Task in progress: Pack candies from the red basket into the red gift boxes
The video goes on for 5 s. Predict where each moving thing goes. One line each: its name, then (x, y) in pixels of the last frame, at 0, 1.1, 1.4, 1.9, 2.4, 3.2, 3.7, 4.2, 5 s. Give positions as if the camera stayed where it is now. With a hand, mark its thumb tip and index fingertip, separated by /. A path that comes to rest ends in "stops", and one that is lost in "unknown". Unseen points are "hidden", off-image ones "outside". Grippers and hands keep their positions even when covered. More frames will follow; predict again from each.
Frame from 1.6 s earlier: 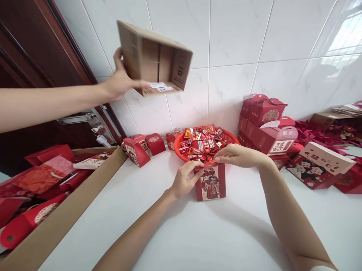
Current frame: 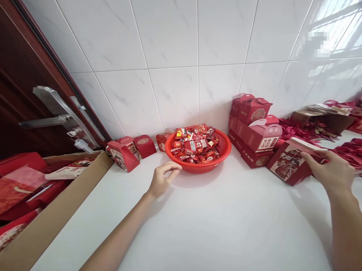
red gift box with cartoon bride and groom: (123, 156) (121, 160) (135, 165) (197, 191) stops
handful of red wrapped candies: hidden hidden hidden hidden hidden (195, 147) (207, 139) (209, 137) (215, 135)
left hand: (179, 169)/(181, 171) (115, 146)/(113, 144) (113, 147)/(116, 145) (188, 169)/(192, 159) (181, 142)/(184, 143) (189, 161)/(193, 157) (197, 160)/(204, 158) (199, 137)/(195, 146) (206, 159)/(209, 156)

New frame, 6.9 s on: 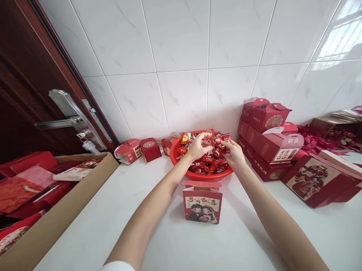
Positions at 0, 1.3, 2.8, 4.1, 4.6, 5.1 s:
red gift box with cartoon bride and groom: (202, 204) (202, 204) (200, 196) stops
handful of red wrapped candies: (223, 143) (202, 154) (211, 154) (210, 173) (213, 164) (228, 167)
left hand: (211, 148)/(213, 139) (193, 151)/(192, 147) (193, 179)/(201, 185) (198, 176)/(204, 163) (195, 156)/(194, 160) (201, 178)/(203, 182)
right hand: (220, 142)/(223, 140) (204, 151)/(208, 158) (210, 149)/(211, 152) (201, 174)/(209, 179) (215, 168)/(214, 168) (220, 163)/(221, 163)

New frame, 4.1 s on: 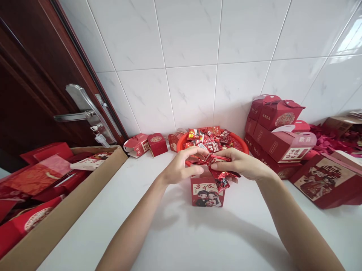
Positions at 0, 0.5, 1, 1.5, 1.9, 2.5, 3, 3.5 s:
handful of red wrapped candies: (218, 167) (222, 159) (237, 161) (233, 161) (230, 158) (217, 164) (202, 168) hidden
left hand: (206, 170)/(211, 157) (203, 150)/(202, 155) (209, 171)/(211, 175) (203, 162)/(207, 168) (205, 164)/(206, 169) (201, 172)/(208, 166) (201, 180)/(206, 169) (201, 171)/(202, 154)
right hand: (209, 167)/(216, 173) (223, 162)/(222, 162) (229, 157)/(229, 157) (224, 156)/(224, 159) (220, 151)/(224, 155) (207, 156)/(213, 160) (199, 161)/(203, 163) (215, 179)/(210, 161)

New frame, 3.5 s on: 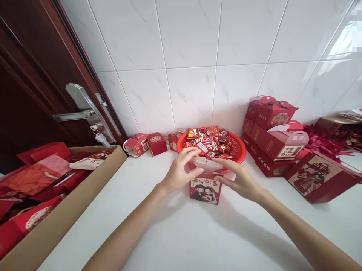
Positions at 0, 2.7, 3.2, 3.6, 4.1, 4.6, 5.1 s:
red gift box with cartoon bride and groom: (205, 187) (307, 180) stops
right hand: (215, 175)/(210, 159) (266, 180)/(262, 179) (265, 180)/(262, 181) (256, 183)/(252, 183) (230, 158)/(227, 159) (183, 173)/(183, 169) (191, 157)/(187, 158)

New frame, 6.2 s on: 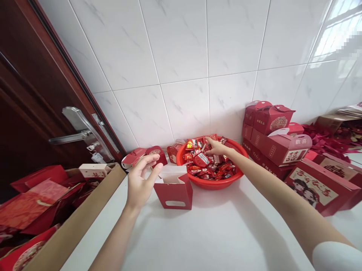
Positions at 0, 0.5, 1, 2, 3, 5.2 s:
left hand: (162, 163)/(159, 159) (214, 189)/(218, 189) (218, 164)/(215, 159) (220, 151)/(223, 158) (215, 148)/(221, 142) unknown
right hand: (204, 154)/(202, 141) (210, 139)/(213, 142) unknown

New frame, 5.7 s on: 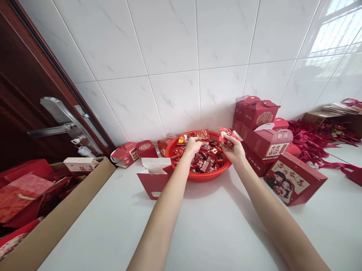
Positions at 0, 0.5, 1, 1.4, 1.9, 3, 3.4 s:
handful of red and white candy packets: (228, 137) (224, 135) (209, 148) (223, 136) (231, 132) (219, 142) (213, 148)
left hand: (206, 144)/(206, 142) (203, 144)/(198, 142) (187, 162)/(182, 141) (194, 166)/(202, 161) (208, 165)/(216, 165) (199, 149)/(198, 143) (156, 159)/(159, 157)
right hand: (222, 135)/(228, 135) (215, 138)/(218, 131) (198, 155)/(198, 144) (211, 143)/(215, 132) (218, 139)/(222, 129) (208, 150)/(210, 140) (201, 159)/(201, 143)

